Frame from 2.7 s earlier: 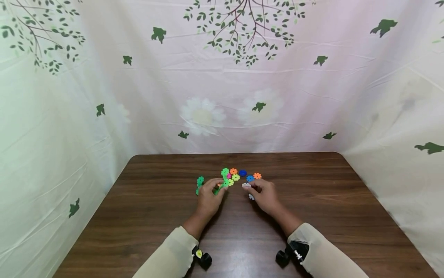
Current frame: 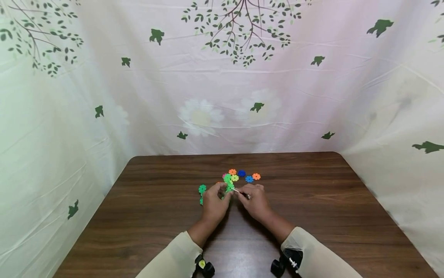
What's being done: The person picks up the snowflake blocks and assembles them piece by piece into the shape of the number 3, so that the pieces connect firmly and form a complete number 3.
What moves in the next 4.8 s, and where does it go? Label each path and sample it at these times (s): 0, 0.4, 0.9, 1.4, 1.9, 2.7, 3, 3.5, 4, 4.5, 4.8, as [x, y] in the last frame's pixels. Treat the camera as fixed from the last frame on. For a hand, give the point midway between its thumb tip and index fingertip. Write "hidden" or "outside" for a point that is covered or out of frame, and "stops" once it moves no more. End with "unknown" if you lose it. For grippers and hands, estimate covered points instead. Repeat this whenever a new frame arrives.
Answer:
white snowflake block: [249, 197] [249, 197] [249, 197] [253, 193] [243, 191] [240, 190] [239, 192] [238, 192] [237, 192] stops
right hand: [238, 194] [238, 192] [248, 191] [254, 196] [245, 191] [242, 192] [242, 194] [240, 195] [240, 194] [241, 192] [247, 187]

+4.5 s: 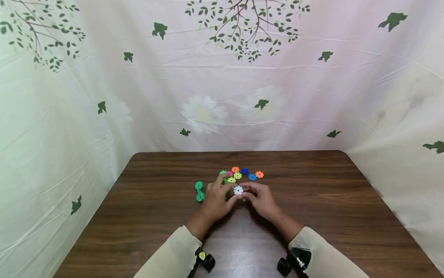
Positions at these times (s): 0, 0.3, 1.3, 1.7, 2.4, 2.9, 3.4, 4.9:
light blue snowflake block: [252, 177] [252, 177] [251, 177] [251, 180] [247, 188] [245, 188] stops
right hand: [245, 191] [250, 186] [255, 177] [256, 181] [251, 191] [250, 192] stops

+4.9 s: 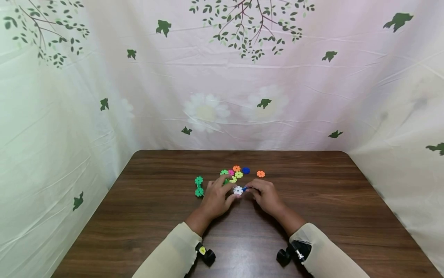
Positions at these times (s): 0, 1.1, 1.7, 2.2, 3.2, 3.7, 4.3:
right hand: [249, 191] [248, 192] [247, 192] [251, 187] [249, 169] stops

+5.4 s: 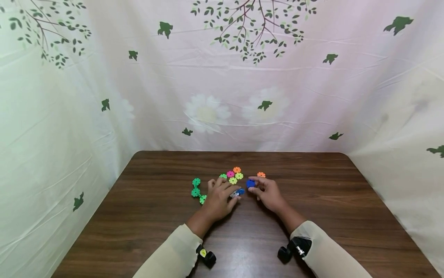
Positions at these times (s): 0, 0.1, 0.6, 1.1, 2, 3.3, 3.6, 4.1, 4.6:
dark blue snowflake block: [250, 184] [250, 185] [249, 189] [248, 191] [242, 196] stops
right hand: [252, 185] [252, 186] [251, 192] [249, 193] [249, 193] [256, 180] [249, 178] [245, 180] [246, 179]

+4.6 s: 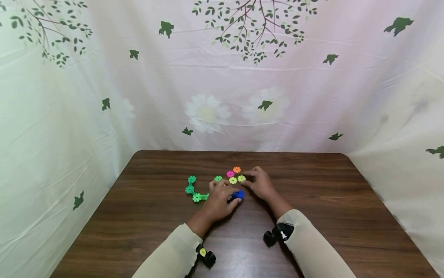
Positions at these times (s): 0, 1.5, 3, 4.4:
yellow snowflake block: [241, 178] [244, 186] [242, 189] [240, 188]
right hand: [246, 179] [249, 187] [246, 189] [236, 173]

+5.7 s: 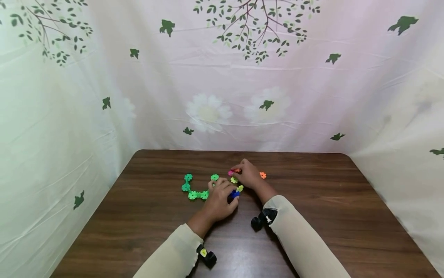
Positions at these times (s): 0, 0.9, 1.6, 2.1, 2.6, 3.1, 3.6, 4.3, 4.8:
pink snowflake block: [231, 173] [237, 170] [245, 183] [247, 184] [247, 185] [247, 185] [247, 187] [246, 186] [242, 190]
right hand: [234, 173] [241, 168] [249, 180] [251, 183] [249, 185] [249, 187] stops

